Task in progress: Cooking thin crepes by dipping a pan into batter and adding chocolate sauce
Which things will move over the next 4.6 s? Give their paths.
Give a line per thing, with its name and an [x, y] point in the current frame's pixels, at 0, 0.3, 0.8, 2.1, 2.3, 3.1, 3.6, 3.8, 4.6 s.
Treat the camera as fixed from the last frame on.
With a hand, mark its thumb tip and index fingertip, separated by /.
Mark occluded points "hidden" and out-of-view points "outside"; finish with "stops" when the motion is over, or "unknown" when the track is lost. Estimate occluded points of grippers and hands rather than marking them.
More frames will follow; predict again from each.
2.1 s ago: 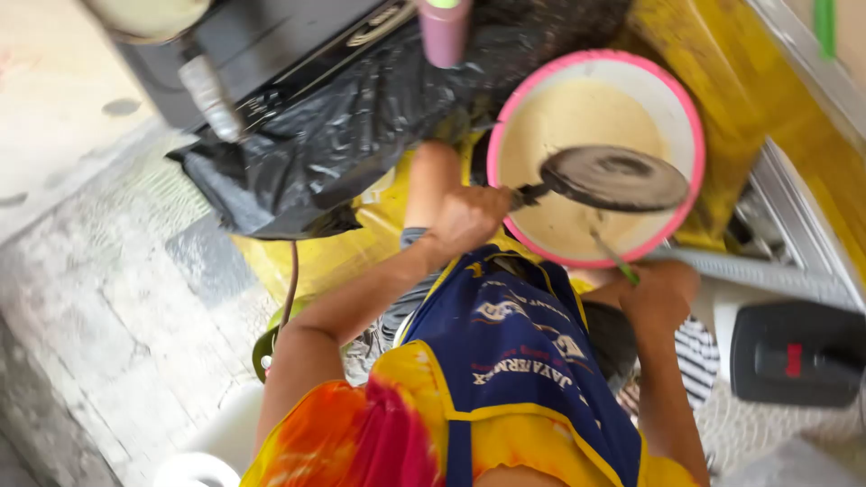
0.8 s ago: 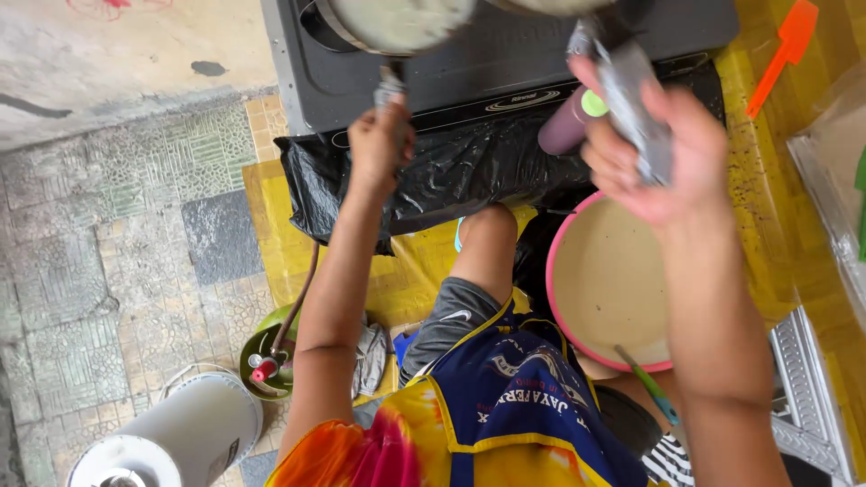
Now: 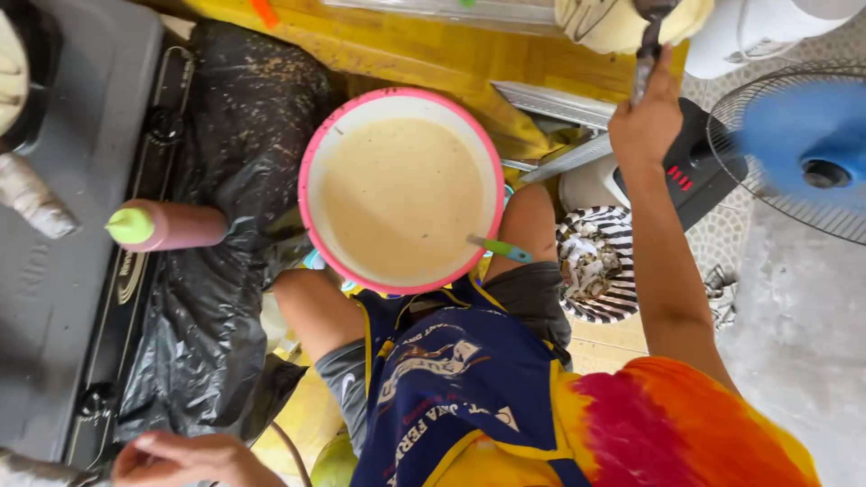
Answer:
black crepe pan with wrapped handle: [652, 11] outside [595, 10] [352, 264] [384, 247] outside [282, 265] [342, 237] [345, 211]
chocolate sauce squeeze bottle with green cap: [169, 226] [169, 226] [169, 226] [425, 228] [490, 257] [181, 229] [171, 232] stops
ladle with green handle: [498, 248] [498, 248] [498, 248] [498, 248] [498, 248] [485, 248] [478, 248] [472, 222] [401, 221]
left hand: [161, 428]/[165, 434] [193, 391]/[194, 400] [332, 279]/[312, 270] [388, 340]/[381, 357] [409, 328]/[404, 340] [238, 463]/[241, 473] [344, 365]/[331, 387] [365, 325]/[351, 333] [339, 280]/[345, 296]
right hand: [628, 98]/[669, 51] [636, 89]/[668, 30] [579, 49]/[594, 5] [408, 272]/[417, 205] [455, 286]/[470, 233] [177, 268]/[163, 205] [495, 252]/[495, 242] [501, 217]/[501, 215] [503, 228]/[478, 206]

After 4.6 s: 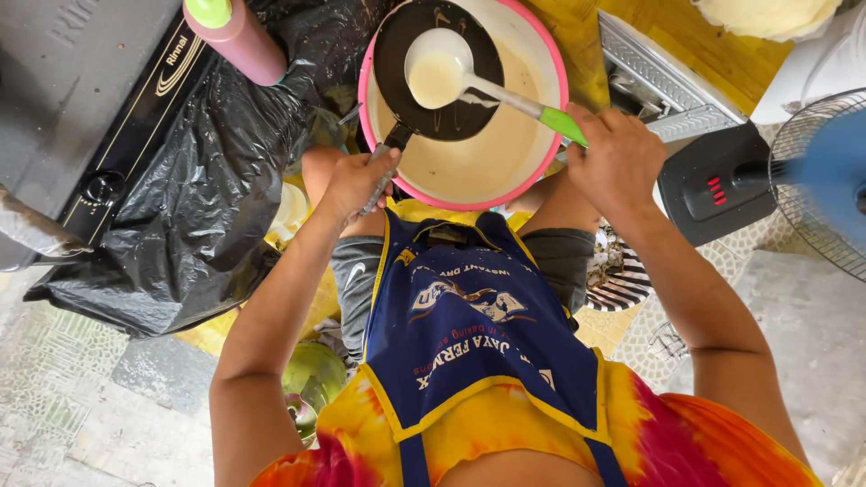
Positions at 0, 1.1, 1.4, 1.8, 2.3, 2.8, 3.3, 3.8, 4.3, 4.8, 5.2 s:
black crepe pan with wrapped handle: [438, 70] [472, 75] [497, 96] [467, 75] [490, 95] [488, 98] [469, 63] outside outside outside outside
ladle with green handle: [498, 93] [502, 78] [521, 81] [573, 75] [531, 167] [519, 187] [539, 195] stops
left hand: [397, 152]/[393, 174] [434, 139]/[435, 168] [452, 179]/[440, 196] [430, 178]/[416, 190] [390, 172]/[384, 165] [399, 176]/[396, 180] [420, 179]/[404, 175] [375, 95]/[372, 124] outside outside/[155, 55] [383, 196]/[391, 230]
right hand: [583, 145]/[573, 110] [565, 145]/[571, 109] [573, 149]/[583, 117] [616, 150]/[631, 121] [563, 193]/[565, 180] [534, 199]/[535, 189] [278, 4]/[319, 21] outside outside [722, 94]/[725, 84] [745, 72]/[784, 28]

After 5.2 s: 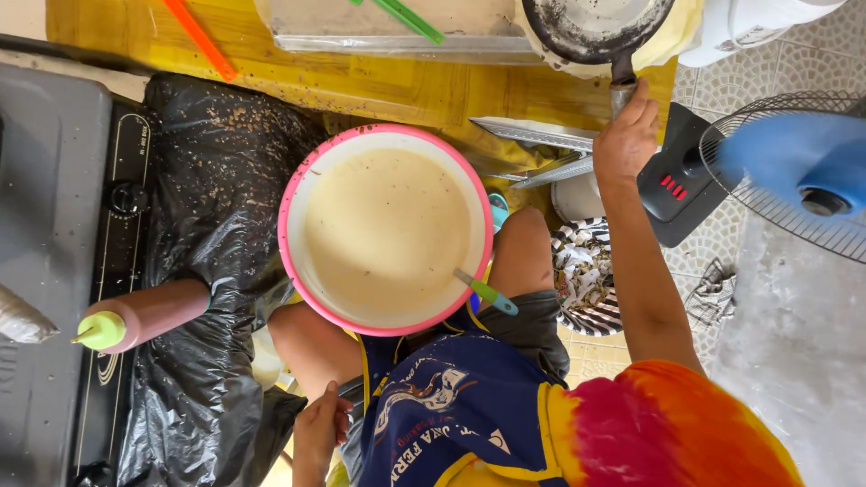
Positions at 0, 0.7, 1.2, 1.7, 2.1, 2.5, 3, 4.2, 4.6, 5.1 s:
black crepe pan with wrapped handle: [598, 20] [33, 332] outside [368, 289] [394, 278] [185, 337] [124, 409] [318, 270] [276, 274] [293, 241]
chocolate sauce squeeze bottle with green cap: [146, 315] [133, 314] [123, 313] [431, 319] [477, 291] [308, 259] hidden [129, 319] stops
ladle with green handle: [484, 291] [484, 291] [484, 291] [484, 291] [484, 291] [484, 291] hidden [398, 277] [359, 253] [358, 318]
left hand: [330, 382]/[350, 410] [316, 408]/[279, 383] outside [373, 395]/[369, 405] [395, 382]/[394, 387] [284, 461]/[283, 455] outside [311, 355]/[318, 371] [289, 365]/[309, 369] [349, 339]/[361, 335]
right hand: [630, 119]/[646, 80] [286, 382]/[286, 362] [133, 351]/[122, 281] [417, 348]/[407, 280] [463, 319]/[472, 263] [295, 290]/[297, 221] [267, 310]/[239, 277] [507, 297]/[472, 260] [468, 277]/[431, 254] [471, 335]/[438, 324]

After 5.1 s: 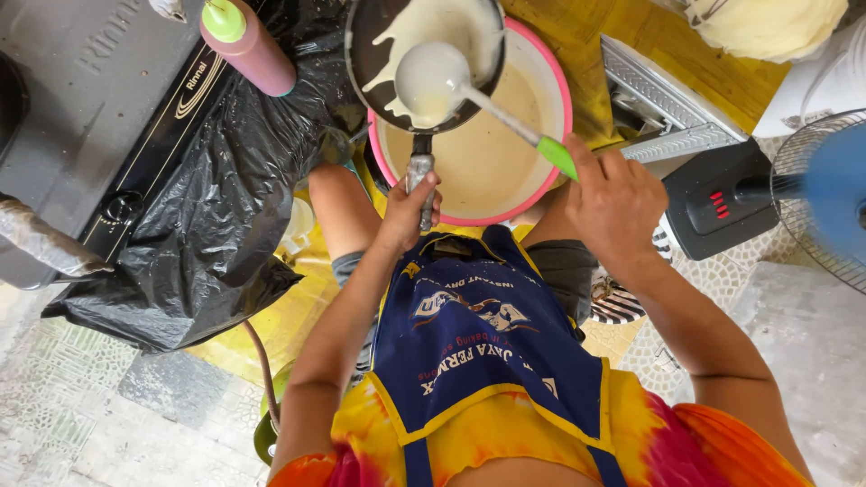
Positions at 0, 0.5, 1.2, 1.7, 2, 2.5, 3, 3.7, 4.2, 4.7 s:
black crepe pan with wrapped handle: [43, 241] [43, 241] [43, 241] [43, 241] [43, 241] [43, 241] outside [493, 10] [763, 48] [788, 25]
black crepe pan with wrapped handle: [425, 57] [485, 118] [464, 98] [473, 122] [466, 119] [452, 120] [257, 64] outside outside outside
ladle with green handle: [495, 111] [516, 101] [578, 98] [529, 185] [528, 200] hidden hidden [545, 212] stops
left hand: [433, 173]/[437, 182] [447, 199]/[430, 200] [420, 200]/[399, 195] [395, 196]/[393, 182] [392, 205]/[393, 192] [402, 210]/[399, 210] [311, 231]/[304, 217] [23, 222]/[61, 218] [7, 254]/[42, 222] unknown
right hand: [587, 167]/[570, 138] [572, 165]/[576, 133] [608, 163]/[620, 142] [557, 207]/[557, 199] [542, 214]/[547, 200] [271, 244]/[254, 226] outside [589, 172]/[540, 142] [705, 112]/[773, 84] [724, 98]/[800, 57]

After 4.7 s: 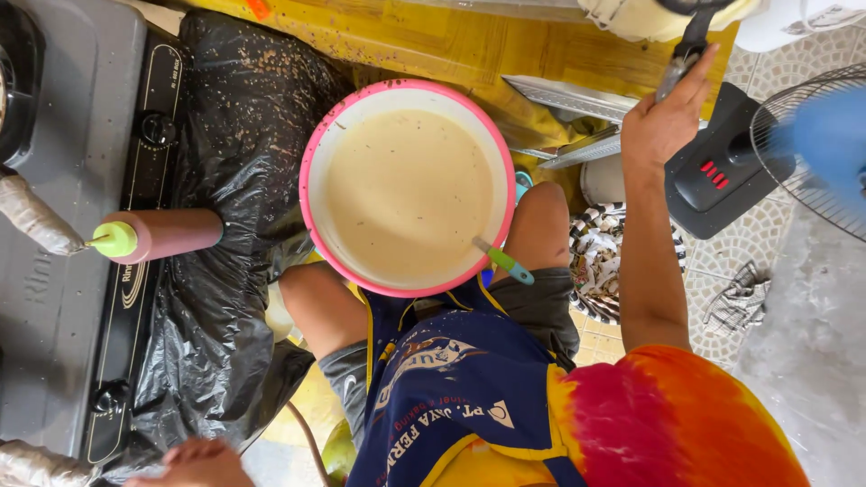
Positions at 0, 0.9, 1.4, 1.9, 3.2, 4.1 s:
black crepe pan with wrapped handle: [697, 11] outside [218, 308] [397, 224] [289, 258] [338, 214]
chocolate sauce squeeze bottle with green cap: [160, 234] [160, 234] [269, 238] [478, 298] [153, 258] [153, 258]
ladle with green handle: [502, 260] [502, 260] [502, 260] hidden [482, 259] [420, 241]
right hand: [656, 99]/[717, 50] [209, 283]/[207, 216] [224, 244]/[234, 199] [438, 321]/[445, 254] [491, 297]/[482, 254] [514, 261]/[490, 232]

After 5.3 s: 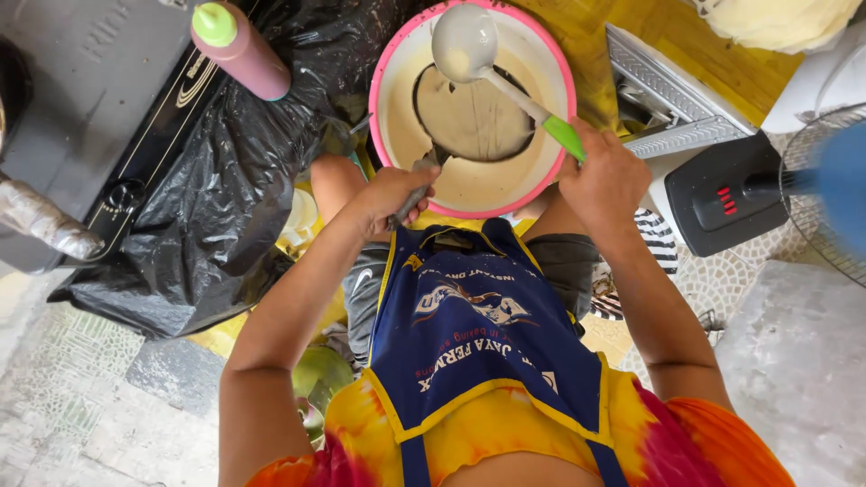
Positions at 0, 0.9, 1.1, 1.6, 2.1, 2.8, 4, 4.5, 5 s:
black crepe pan with wrapped handle: [474, 114] [457, 101] [497, 115] [492, 117] [460, 104] outside outside stops
ladle with green handle: [510, 91] [575, 113] [552, 179] [536, 195] [549, 205] stops
left hand: [437, 171]/[431, 194] [402, 189]/[377, 193] [383, 190]/[381, 177] [403, 191]/[399, 187] [416, 183]/[397, 185] outside/[209, 1] unknown
right hand: [570, 157]/[572, 123] [612, 170]/[623, 148] [574, 191]/[578, 191] [545, 208]/[546, 198] outside outside unknown

